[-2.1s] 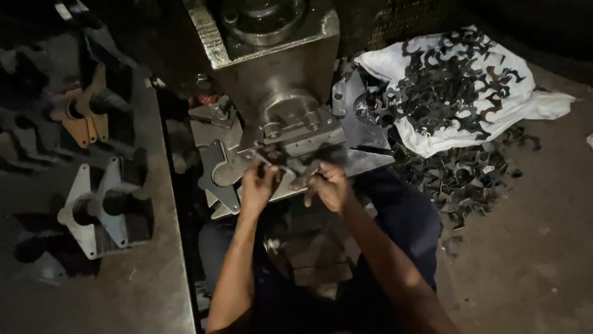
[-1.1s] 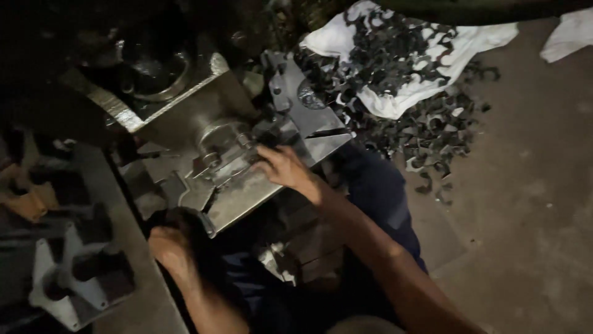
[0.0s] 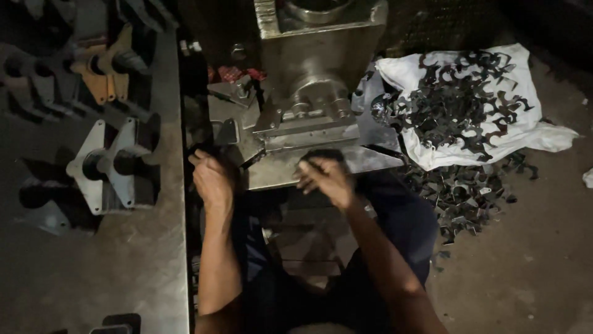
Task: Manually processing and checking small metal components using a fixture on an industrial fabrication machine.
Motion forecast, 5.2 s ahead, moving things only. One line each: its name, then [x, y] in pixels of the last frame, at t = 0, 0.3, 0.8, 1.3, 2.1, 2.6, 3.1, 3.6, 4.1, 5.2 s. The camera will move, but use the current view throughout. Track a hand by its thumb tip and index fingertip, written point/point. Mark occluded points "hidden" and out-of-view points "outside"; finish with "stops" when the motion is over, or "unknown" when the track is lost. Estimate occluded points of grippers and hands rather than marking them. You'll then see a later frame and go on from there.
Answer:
dark notched metal plate: [225, 160] [260, 158] [286, 143] [285, 139] [296, 156] [350, 127] [359, 122] [399, 113] hidden hidden
light metal plate with rust spot: hidden [222, 154] [222, 154] [222, 154] [222, 154] [222, 154] [231, 144] [216, 152] [224, 152] [290, 144]
left hand: [207, 157]/[205, 158] [250, 154]/[238, 155] [283, 152]/[281, 151] [277, 150]/[270, 142] [279, 147]/[279, 146] [232, 157]/[220, 148] [234, 158]/[223, 174] [215, 161]/[200, 171] [203, 161]/[199, 157] [274, 152]/[272, 153]
right hand: [307, 161]/[301, 167] [287, 177]/[280, 191] [304, 148]/[303, 162] [301, 145]/[300, 160] [330, 153]/[316, 149] [326, 161]/[324, 149] [334, 144]/[345, 126] [416, 136]/[399, 131] [278, 191]/[278, 198] [307, 152]/[303, 167]

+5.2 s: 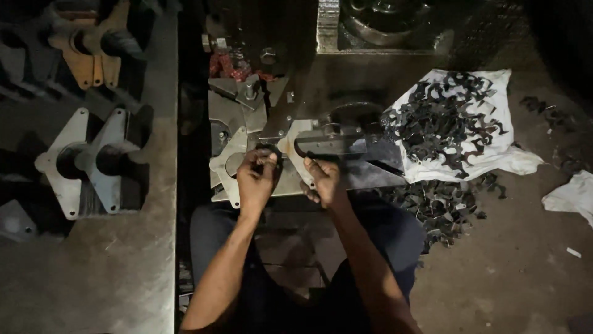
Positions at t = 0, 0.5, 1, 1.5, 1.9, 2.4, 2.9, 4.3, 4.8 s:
light metal plate with rust spot: [290, 148] [304, 150] [296, 165] [346, 145] [344, 146] [331, 137] hidden hidden hidden
light gray notched metal plate: [221, 166] [221, 166] [221, 166] [221, 166] [225, 153] [215, 152] [273, 165] hidden hidden
left hand: [274, 155]/[271, 155] [294, 158]/[289, 140] [286, 159]/[286, 160] [238, 157]/[231, 149] [221, 164]/[196, 178] [197, 153]/[191, 158] [270, 153]/[267, 162] [265, 149]/[261, 132] [286, 159]/[283, 151]
right hand: [307, 158]/[301, 172] [345, 145]/[316, 157] [331, 179]/[324, 179] [324, 177]/[321, 160] [325, 171]/[318, 158] [340, 148]/[340, 137] [327, 166]/[318, 170] [233, 255]/[231, 264] unknown

